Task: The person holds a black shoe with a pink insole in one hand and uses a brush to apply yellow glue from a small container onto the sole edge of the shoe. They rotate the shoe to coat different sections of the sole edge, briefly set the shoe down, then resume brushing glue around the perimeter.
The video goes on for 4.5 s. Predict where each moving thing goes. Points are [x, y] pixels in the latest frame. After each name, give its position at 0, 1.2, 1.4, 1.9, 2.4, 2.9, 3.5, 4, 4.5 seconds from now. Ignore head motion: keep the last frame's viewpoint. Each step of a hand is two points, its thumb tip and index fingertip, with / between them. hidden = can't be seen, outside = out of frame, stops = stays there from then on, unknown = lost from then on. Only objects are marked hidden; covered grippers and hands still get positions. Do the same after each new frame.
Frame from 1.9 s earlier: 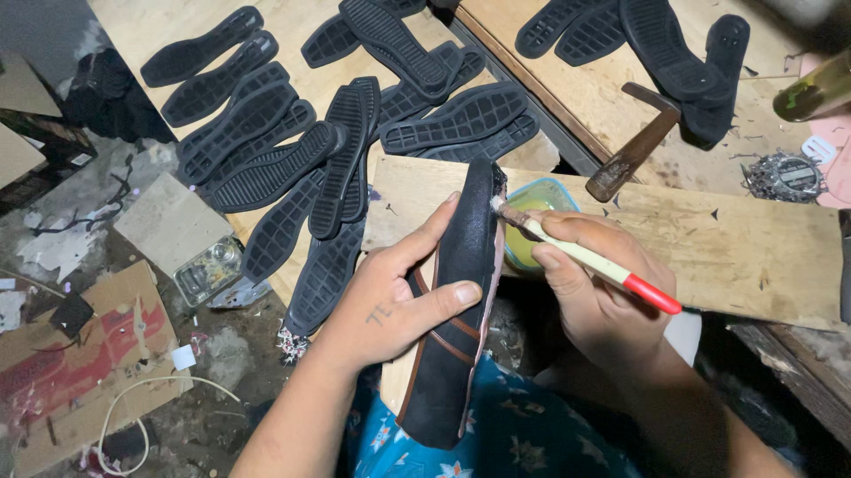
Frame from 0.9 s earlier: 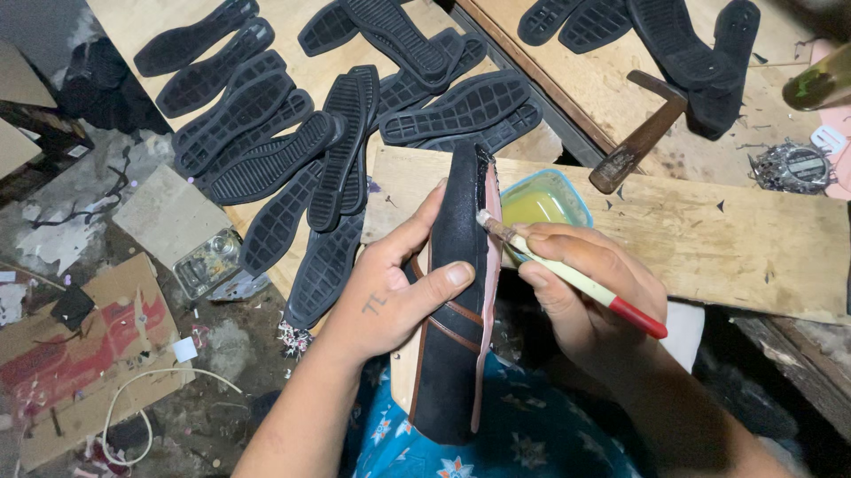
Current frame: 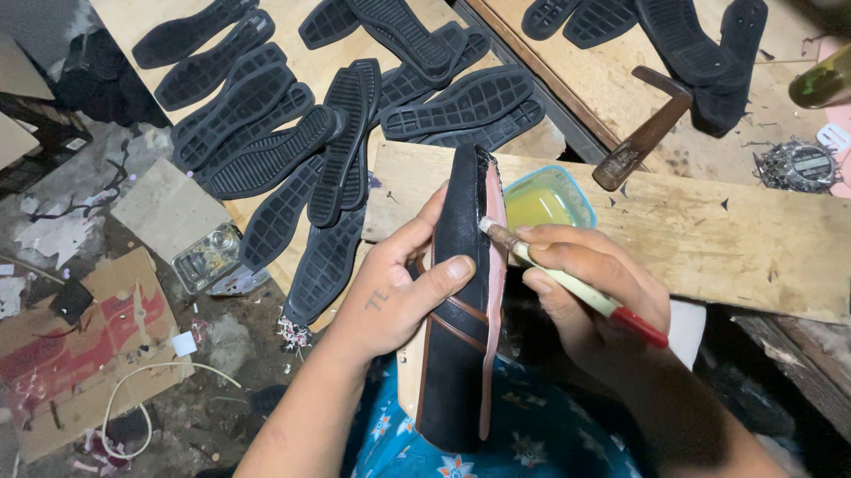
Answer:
black shoe with pink insole and brown trim: [460, 300] [461, 303] [460, 302] [461, 300] [454, 305] [432, 319] [410, 305] [464, 318] [469, 321]
glue brush with cream and red handle: [572, 284] [565, 281] [563, 286] [558, 294] [604, 273] [612, 221] [604, 222] [621, 252] [609, 271]
left hand: [470, 266]/[461, 185] [465, 256]/[461, 185] [464, 257]/[462, 185] [460, 250]/[461, 185] [447, 249]/[454, 196] [386, 243]/[433, 237] [360, 283]/[414, 264] [443, 304]/[460, 257] [461, 318]/[460, 254]
right hand: [531, 274]/[541, 251] [531, 276]/[537, 249] [531, 281]/[534, 256] [526, 295]/[529, 267] [558, 269]/[564, 252] [579, 222]/[575, 213] [584, 243]/[583, 237] [589, 258]/[581, 236] [571, 277]/[567, 255]

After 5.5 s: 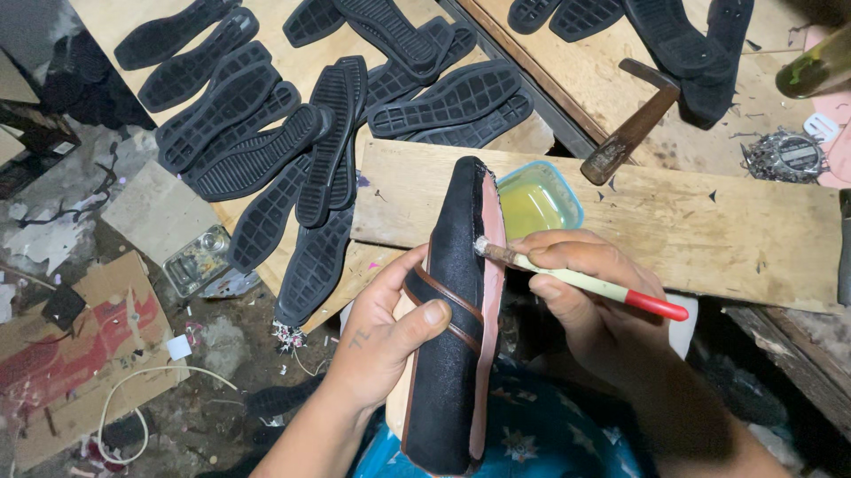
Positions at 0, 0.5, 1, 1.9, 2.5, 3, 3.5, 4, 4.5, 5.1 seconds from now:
black shoe with pink insole and brown trim: [452, 319] [450, 317] [453, 318] [448, 309] [446, 301] [451, 290] [452, 294] [449, 289] [444, 277] [446, 277]
glue brush with cream and red handle: [581, 279] [587, 281] [577, 281] [571, 297] [565, 320] [585, 320] [575, 309] [574, 317] [582, 329] [564, 328]
left hand: [443, 307]/[442, 250] [441, 305]/[441, 248] [443, 306]/[443, 250] [435, 295]/[437, 243] [430, 289]/[434, 237] [432, 301]/[433, 233] [443, 308]/[439, 235] [440, 302]/[436, 233] [426, 291]/[422, 223] [429, 282]/[425, 218]
right hand: [540, 282]/[542, 259] [546, 279]/[549, 257] [536, 286]/[541, 259] [532, 299]/[535, 278] [528, 327]/[527, 301] [542, 317]/[545, 297] [537, 302]/[540, 279] [536, 314]/[537, 294] [535, 321]/[539, 304] [519, 324]/[524, 300]

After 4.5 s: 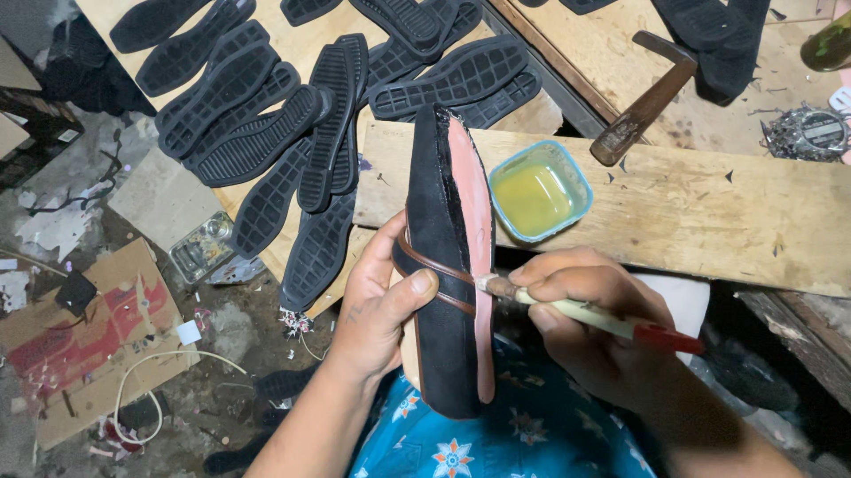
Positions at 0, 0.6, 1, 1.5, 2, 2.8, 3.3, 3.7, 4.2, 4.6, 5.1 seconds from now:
black shoe with pink insole and brown trim: [448, 263] [450, 262] [444, 264] [420, 268] [448, 256] [452, 251] [447, 248] [446, 238] [451, 244] [447, 241] [444, 227]
glue brush with cream and red handle: [589, 315] [571, 314] [591, 297] [579, 174] [593, 226] [586, 264] [572, 290] [547, 347] [590, 296] [592, 296] [562, 320]
left hand: [430, 277]/[426, 207] [433, 268]/[429, 203] [418, 261]/[423, 217] [369, 271]/[416, 253] [415, 259]/[433, 213] [427, 267]/[423, 208] [419, 250]/[417, 207] [419, 244]/[412, 206] [430, 258]/[417, 207] [426, 253]/[418, 205] [425, 245]/[410, 196]
right hand: [542, 308]/[545, 290] [525, 310]/[530, 285] [546, 300]/[543, 285] [555, 189]/[563, 171] [571, 246]/[569, 224] [536, 274]/[551, 252] [524, 298]/[537, 273] [513, 326]/[525, 300] [539, 306]/[548, 283] [542, 293]/[551, 275] [514, 312]/[527, 287]

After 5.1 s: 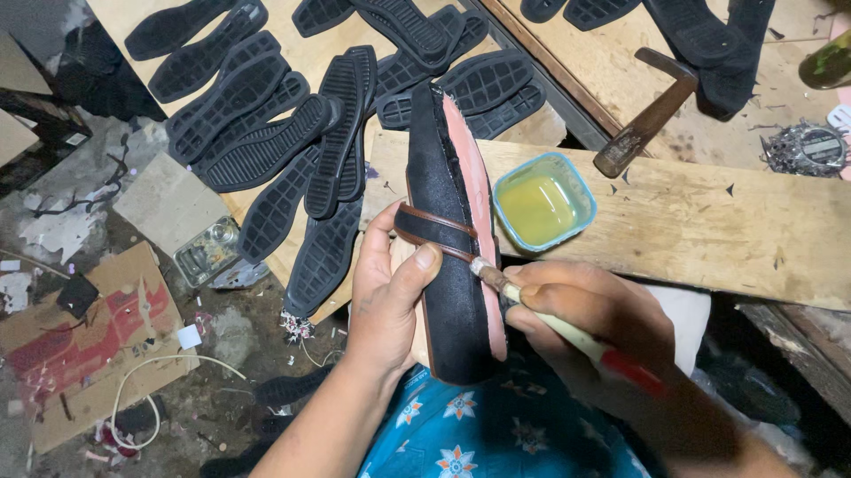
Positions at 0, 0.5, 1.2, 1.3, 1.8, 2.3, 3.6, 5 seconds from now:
black shoe with pink insole and brown trim: [449, 235] [448, 230] [443, 229] [444, 237] [424, 257] [409, 252] [480, 183] [470, 184]
glue brush with cream and red handle: [566, 328] [568, 334] [593, 362] [612, 301] [622, 231] [560, 189] [606, 262] [581, 327]
left hand: [431, 252]/[416, 204] [427, 243]/[415, 200] [413, 238]/[415, 201] [411, 242]/[426, 203] [380, 252]/[425, 245] [310, 287]/[367, 247] [486, 272]/[443, 226] [478, 279]/[438, 234]
right hand: [518, 320]/[532, 295] [516, 329]/[526, 304] [528, 364]/[539, 340] [551, 302]/[570, 283] [583, 236]/[587, 219] [541, 203]/[552, 186] [569, 267]/[580, 236] [527, 319]/[545, 290]

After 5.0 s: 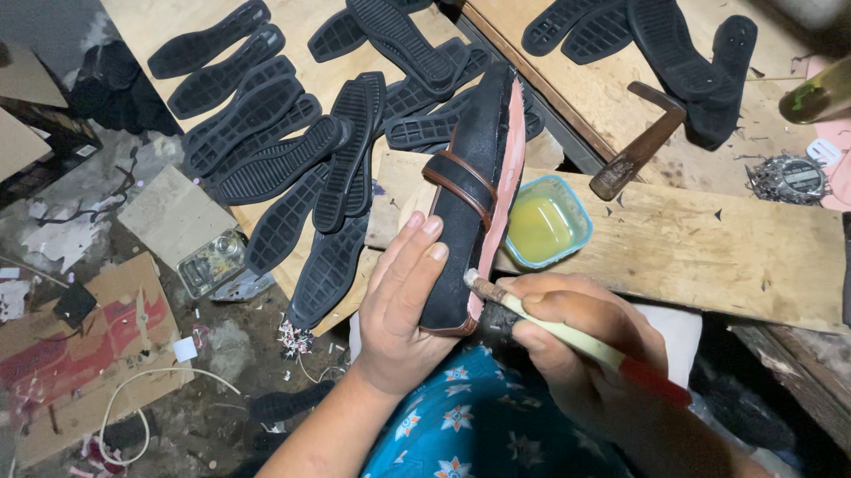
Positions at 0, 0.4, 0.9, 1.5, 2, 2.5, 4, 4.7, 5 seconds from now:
black shoe with pink insole and brown trim: [473, 202] [467, 208] [459, 210] [453, 217] [451, 227] [449, 233] [394, 306] [403, 307] [403, 308]
glue brush with cream and red handle: [577, 339] [579, 346] [569, 346] [554, 361] [555, 336] [548, 349] [516, 313] [523, 316] [526, 325]
left hand: [479, 293]/[442, 247] [476, 291]/[438, 242] [473, 288]/[435, 238] [477, 301]/[424, 232] [465, 302]/[422, 235] [463, 312]/[418, 232] [431, 351]/[391, 268] [439, 351]/[402, 268] [438, 349]/[400, 267]
right hand: [526, 330]/[544, 303] [527, 331]/[544, 305] [515, 333]/[533, 306] [504, 350]/[512, 323] [516, 329]/[521, 302] [505, 344]/[513, 315] [474, 321]/[473, 294] [476, 323]/[479, 296] [478, 333]/[483, 302]

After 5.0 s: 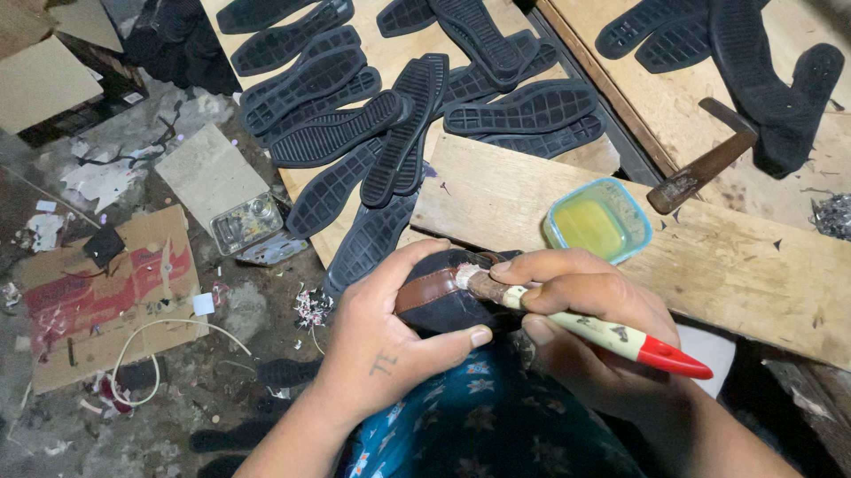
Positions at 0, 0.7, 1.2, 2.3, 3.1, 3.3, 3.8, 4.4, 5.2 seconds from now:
black shoe with pink insole and brown trim: [449, 292] [450, 291] [451, 291] [448, 288] [442, 307] [428, 291] [429, 278] [478, 279] [477, 276]
glue brush with cream and red handle: [582, 325] [577, 327] [569, 338] [572, 337] [609, 218] [646, 216] [694, 274] [705, 290] [652, 305]
left hand: [481, 337]/[450, 251] [480, 338]/[462, 256] [483, 334]/[463, 253] [478, 323]/[464, 257] [357, 235]/[400, 222] [367, 237]/[411, 225] [374, 234]/[456, 233] [450, 291]/[460, 209] [454, 306]/[451, 208]
right hand: [529, 327]/[540, 297] [523, 326]/[536, 301] [522, 330]/[529, 312] [526, 345]/[531, 316] [594, 225]/[609, 215] [624, 225]/[632, 213] [665, 272]/[676, 262] [663, 281]/[679, 264] [607, 292]/[636, 271]

